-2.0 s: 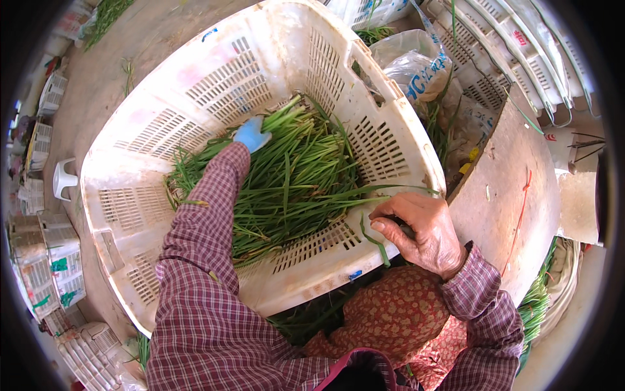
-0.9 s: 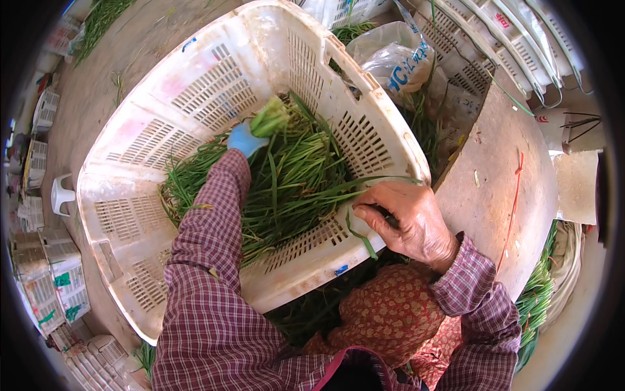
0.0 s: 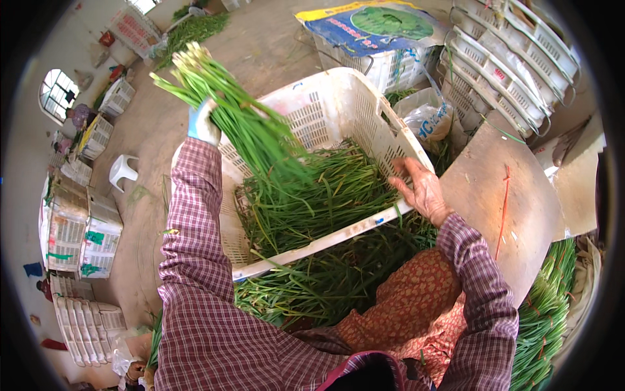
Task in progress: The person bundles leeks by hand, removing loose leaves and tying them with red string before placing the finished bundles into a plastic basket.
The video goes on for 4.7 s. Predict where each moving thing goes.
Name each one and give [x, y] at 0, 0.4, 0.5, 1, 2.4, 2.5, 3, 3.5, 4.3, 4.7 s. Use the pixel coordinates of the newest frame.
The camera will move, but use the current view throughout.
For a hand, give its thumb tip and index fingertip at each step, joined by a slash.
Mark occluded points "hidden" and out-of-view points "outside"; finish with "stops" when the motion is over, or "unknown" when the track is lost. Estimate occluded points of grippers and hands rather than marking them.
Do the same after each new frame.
bunch of green leeks: [239, 117] [292, 152] [315, 203] [393, 264] [330, 245] [335, 247] [341, 248] [330, 249] [339, 263] [326, 264]
thin green leek stalk: hidden hidden hidden hidden hidden hidden hidden hidden [406, 277] [422, 302]
left hand: [217, 99]/[218, 88] [192, 57]/[224, 35] [229, 86]/[269, 63] [392, 290]/[420, 247] [326, 274]/[343, 251] [327, 281]/[341, 258] [320, 289]/[331, 268] [311, 289]/[320, 271] [310, 310]/[328, 296] [300, 311]/[324, 295]
right hand: [394, 180]/[400, 162] [333, 264]/[415, 146] [344, 295]/[408, 209] [370, 312]/[419, 276] [433, 305]/[440, 291] [427, 283]/[440, 262] [456, 231]/[461, 222] [430, 259]/[446, 237] [451, 231]/[449, 227] [469, 243]/[483, 230]

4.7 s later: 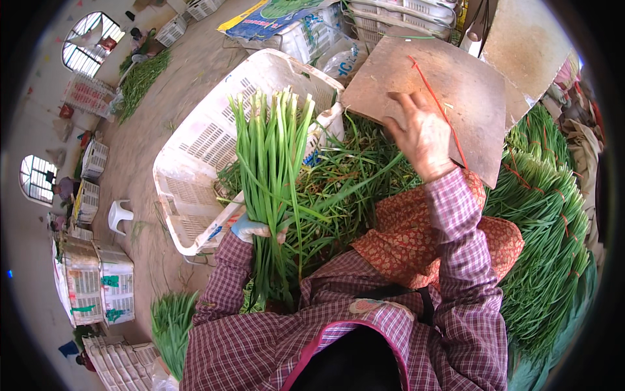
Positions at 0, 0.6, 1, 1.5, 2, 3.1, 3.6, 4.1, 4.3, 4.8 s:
bunch of green leeks: [270, 186] [276, 186] [261, 190] [251, 183] [268, 188] [255, 172] [254, 182] [273, 174] [263, 186] [263, 173]
thin green leek stalk: [363, 184] [379, 168] [379, 168] [379, 168] [379, 168] hidden hidden hidden hidden hidden
withered yellow leek leaf: hidden [305, 158] [350, 125] hidden hidden hidden hidden hidden hidden hidden
left hand: [263, 234]/[282, 217] [266, 232]/[292, 212] [251, 229]/[279, 219] [232, 235]/[270, 201] [245, 223]/[287, 207] [235, 200]/[268, 160] [241, 198]/[270, 167] [264, 200]/[294, 170] [254, 197]/[283, 168] [264, 193]/[284, 173]
right hand: [387, 118]/[394, 101] [319, 137]/[321, 139] [421, 74]/[401, 76] [309, 168]/[312, 110] [386, 112]/[384, 106] [310, 168]/[311, 168] [360, 175]/[364, 156] [293, 135]/[300, 140] [343, 114]/[335, 126] [344, 146]/[350, 133]

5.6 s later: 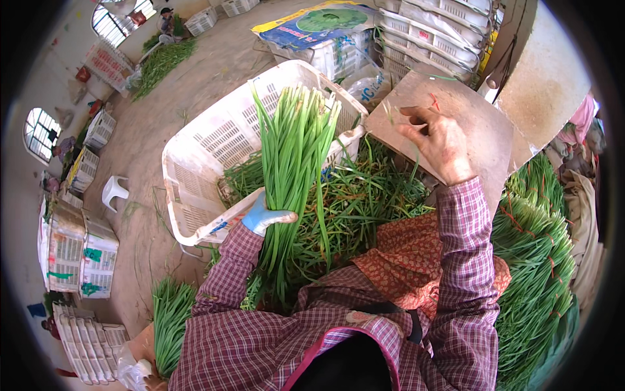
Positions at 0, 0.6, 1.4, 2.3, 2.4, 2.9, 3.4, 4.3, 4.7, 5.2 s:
bunch of green leeks: [290, 181] [296, 181] [286, 190] [283, 196] [285, 195] [283, 198] [288, 200] [276, 195] [285, 196] [286, 198]
left hand: [293, 215]/[292, 188] [300, 220]/[296, 188] [288, 229]/[285, 191] [279, 236]/[279, 198] [280, 237]/[281, 201] [279, 237]/[281, 207] [283, 239]/[283, 205] [276, 235]/[275, 203] [286, 237]/[287, 208] [285, 237]/[284, 203]
right hand: [402, 119]/[405, 112] [370, 116]/[370, 121] [477, 104]/[471, 105] [393, 121]/[387, 117] [381, 127]/[378, 118] [470, 89]/[458, 85] [358, 141]/[360, 137] [390, 147]/[387, 138] [340, 162]/[348, 147] [376, 125]/[387, 127]

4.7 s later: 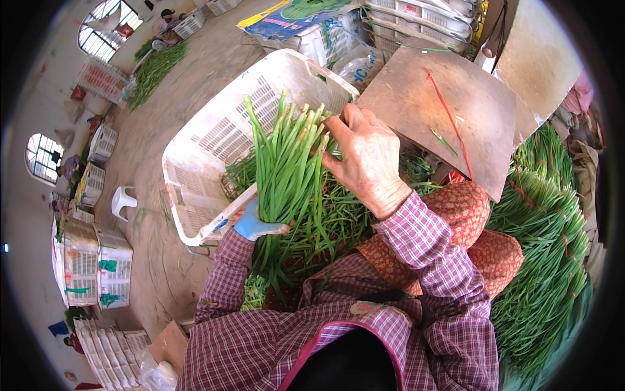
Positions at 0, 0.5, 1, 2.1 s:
bunch of green leeks: [283, 188] [284, 190] [288, 191] [327, 146]
left hand: [287, 229]/[287, 199] [286, 228]/[283, 194] [291, 231]/[289, 198] [341, 181]/[314, 134]
right hand: [330, 148]/[336, 132] [365, 105]/[377, 107] [333, 149]/[340, 134] [321, 160]/[349, 110]

